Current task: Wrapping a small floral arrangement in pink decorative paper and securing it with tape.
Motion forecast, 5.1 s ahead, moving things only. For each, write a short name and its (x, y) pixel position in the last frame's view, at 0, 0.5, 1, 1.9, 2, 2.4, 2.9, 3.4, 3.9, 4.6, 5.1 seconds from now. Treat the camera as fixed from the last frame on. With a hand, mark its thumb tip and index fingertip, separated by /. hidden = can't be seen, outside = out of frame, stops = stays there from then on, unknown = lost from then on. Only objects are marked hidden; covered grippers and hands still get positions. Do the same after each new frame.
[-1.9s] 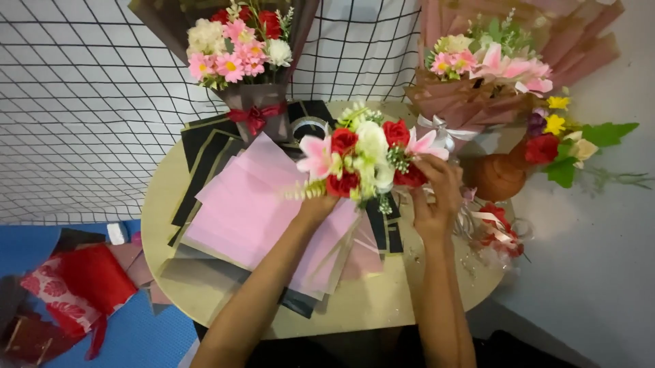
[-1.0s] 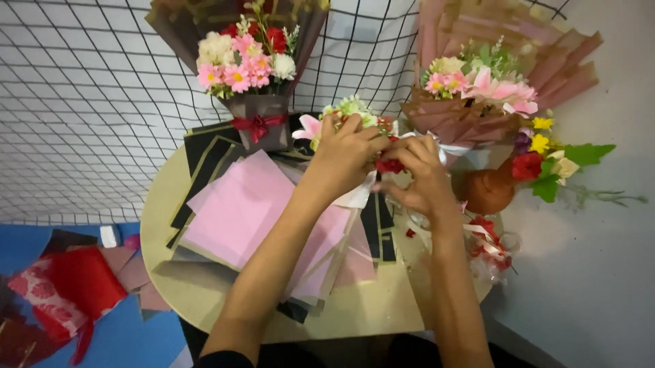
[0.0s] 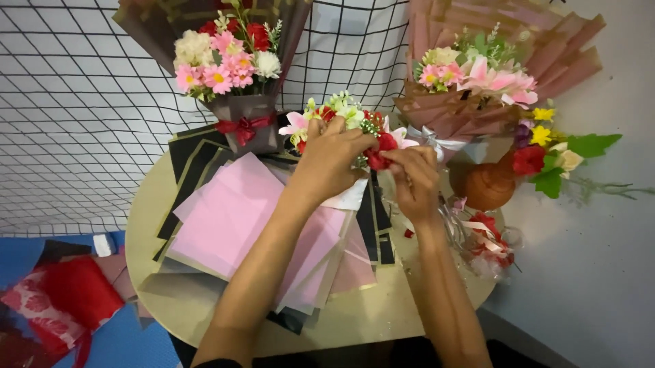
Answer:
flower arrangement in white foam block: (348, 153) (351, 153) (355, 154) (354, 154) (356, 155) (353, 153) (354, 152) (354, 156) (360, 156) (369, 162) (368, 162)
left hand: (364, 174)/(373, 149) (371, 163)/(373, 153) (331, 175)/(338, 135) (345, 172)/(351, 153) (344, 169)/(350, 158) (339, 174)/(343, 156) (344, 170)/(346, 146) (347, 171)/(352, 154) (356, 167)/(358, 157) (369, 172)/(376, 159) (372, 162)/(371, 160)
right hand: (387, 164)/(381, 153) (381, 166)/(383, 154) (388, 164)/(389, 158) (369, 168)/(380, 158) (378, 163)/(380, 159) (359, 176)/(375, 154) (360, 175)/(373, 157) (390, 161)/(378, 157) (389, 161)/(390, 162) (405, 167)/(405, 170) (402, 163)/(401, 164)

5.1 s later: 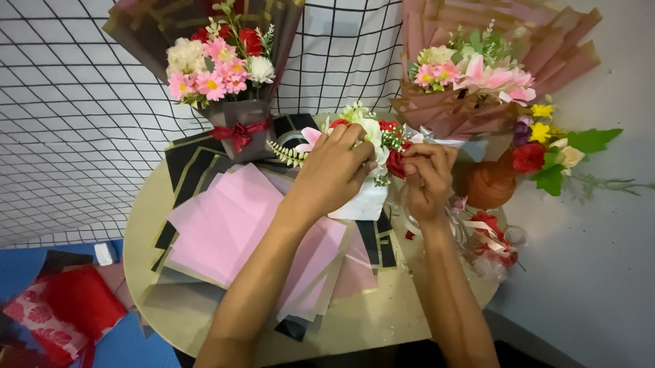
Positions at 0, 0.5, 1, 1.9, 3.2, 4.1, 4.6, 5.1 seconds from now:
flower arrangement in white foam block: (366, 166) (365, 165) (362, 164) (363, 160) (424, 190) (424, 197) stops
left hand: (371, 165)/(369, 163) (372, 180)/(367, 169) (371, 171)/(364, 166) (367, 169)/(366, 165) (309, 251)/(292, 204) (281, 324)/(289, 260) (274, 345)/(290, 258) (260, 271)/(269, 248)
right hand: (401, 166)/(400, 167) (403, 166)/(402, 167) (382, 171)/(396, 165) (388, 168)/(396, 157) (422, 200)/(470, 182) (333, 223)/(344, 210) (330, 222)/(336, 211) (311, 210)/(309, 208)

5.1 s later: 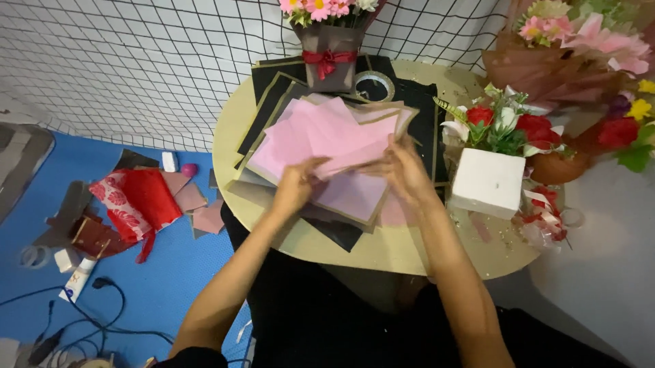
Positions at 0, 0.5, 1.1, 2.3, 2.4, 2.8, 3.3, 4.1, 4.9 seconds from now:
flower arrangement in white foam block: (494, 149) (494, 149) (494, 149) (494, 149) (494, 149) (494, 149) (524, 140) (416, 133) (416, 133)
stack of pink wrapping sheets: (325, 151) (322, 147) (305, 107) (314, 162) (299, 148) stops
translucent grey wrapping sheet: (302, 206) (302, 206) (339, 169) (415, 121) (401, 128) (387, 145) (393, 160) (385, 186) (385, 186)
white tape roll: hidden hidden hidden hidden hidden hidden hidden (477, 171) (463, 118)
left hand: (328, 187)/(338, 170) (310, 167)/(313, 156) (277, 152)/(275, 151) (344, 214)/(348, 167) (349, 176)/(338, 145) (354, 179)/(336, 152) (391, 191)/(390, 160) (446, 170)/(442, 169) (472, 115)/(471, 119)
right hand: (385, 142)/(382, 142) (381, 173)/(389, 170) (371, 163)/(392, 154) (434, 178)/(446, 167) (403, 187)/(420, 169) (460, 195)/(464, 188) (523, 183)/(525, 191) (506, 181)/(512, 173) (496, 133)/(535, 123)

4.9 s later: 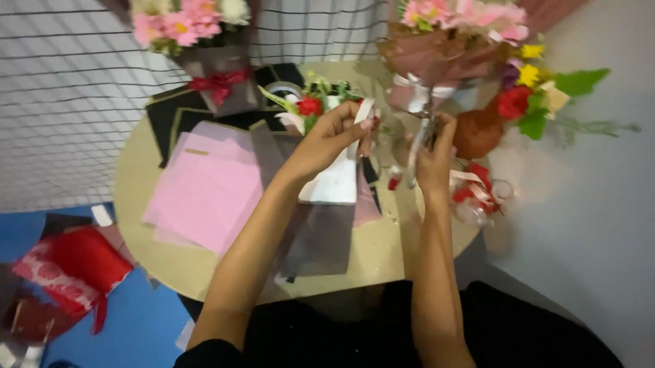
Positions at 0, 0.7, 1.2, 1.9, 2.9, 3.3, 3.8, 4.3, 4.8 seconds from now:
white tape roll: (361, 127) (327, 77) (312, 75) (322, 93) (320, 122) (321, 112) (353, 128) (382, 141) hidden
large silver scissors: (420, 143) (370, 136) (388, 139) (371, 147) (418, 124) (432, 123) (423, 129) (421, 126) (381, 150)
left hand: (369, 124)/(371, 126) (349, 92)/(344, 66) (338, 97)/(330, 76) (336, 105)/(332, 93) (331, 110)/(317, 91) (337, 117)/(344, 107) (394, 138)/(395, 135) (400, 137)/(405, 134) (359, 99)/(361, 104)
right hand: (404, 130)/(439, 111) (342, 146)/(373, 113) (362, 149)/(386, 115) (353, 162)/(367, 127) (389, 139)/(404, 117) (430, 150)/(417, 110) (435, 160)/(394, 101) (440, 164)/(405, 95) (430, 146)/(386, 124)

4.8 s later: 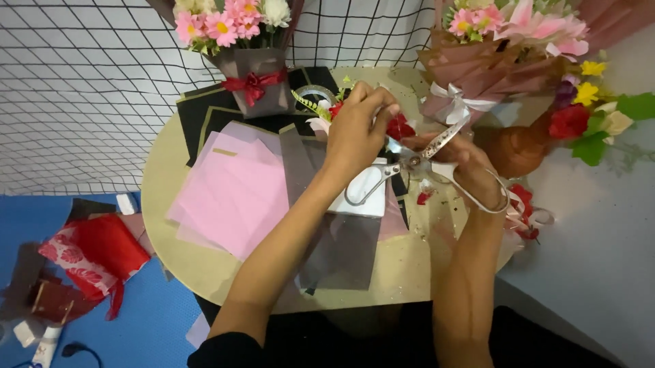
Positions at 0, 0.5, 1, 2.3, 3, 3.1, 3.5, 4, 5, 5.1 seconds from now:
white tape roll: hidden hidden hidden (411, 109) (399, 98) (402, 100) (416, 119) (408, 125) (415, 127) (409, 136)
large silver scissors: (416, 162) (500, 138) (578, 128) (547, 132) (532, 139) (524, 146) (464, 144) (465, 149) (445, 161) (428, 166)
left hand: (396, 106)/(397, 112) (369, 97)/(367, 106) (401, 154)/(418, 129) (420, 150)/(417, 144) (415, 124)/(405, 134) (412, 130)/(413, 130) (412, 143)/(436, 138) (407, 139)/(434, 97) (400, 145)/(415, 111) (392, 149)/(406, 121)
right hand: (473, 162)/(422, 134) (549, 144)/(526, 119) (576, 149)/(576, 125) (569, 144)/(562, 131) (501, 155)/(505, 114) (468, 158)/(503, 109) (425, 140)/(446, 137) (408, 147)/(441, 142) (382, 167)/(405, 150) (377, 168)/(397, 157)

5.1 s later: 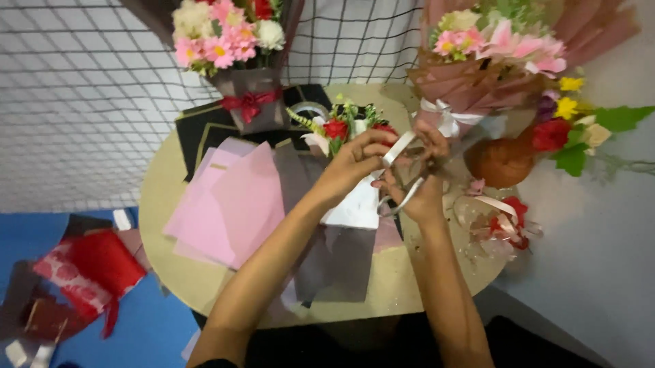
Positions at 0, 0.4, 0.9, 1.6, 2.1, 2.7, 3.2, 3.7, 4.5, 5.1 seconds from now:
white tape roll: (400, 149) (380, 162) (373, 161) (378, 160) (376, 162) (375, 162) (383, 168) (377, 167) stops
large silver scissors: (420, 178) (399, 181) (391, 189) (400, 189) (395, 191) (391, 195) (412, 190) (395, 202) (396, 187) (397, 185)
left hand: (385, 162)/(397, 136) (365, 183)/(378, 161) (364, 186)/(376, 172) (369, 186)/(379, 182) (365, 189)/(379, 181) (363, 185)/(374, 182) (369, 202)/(383, 186) (364, 191)/(377, 185) (367, 186)/(379, 182) (366, 188)/(380, 179)
right hand: (371, 180)/(389, 170) (355, 186)/(389, 145) (353, 187)/(383, 175) (362, 185)/(395, 178) (365, 183)/(393, 184) (365, 182)/(389, 188) (371, 192)/(391, 172) (363, 183)/(390, 192) (356, 189)/(398, 170) (357, 190)/(397, 176)

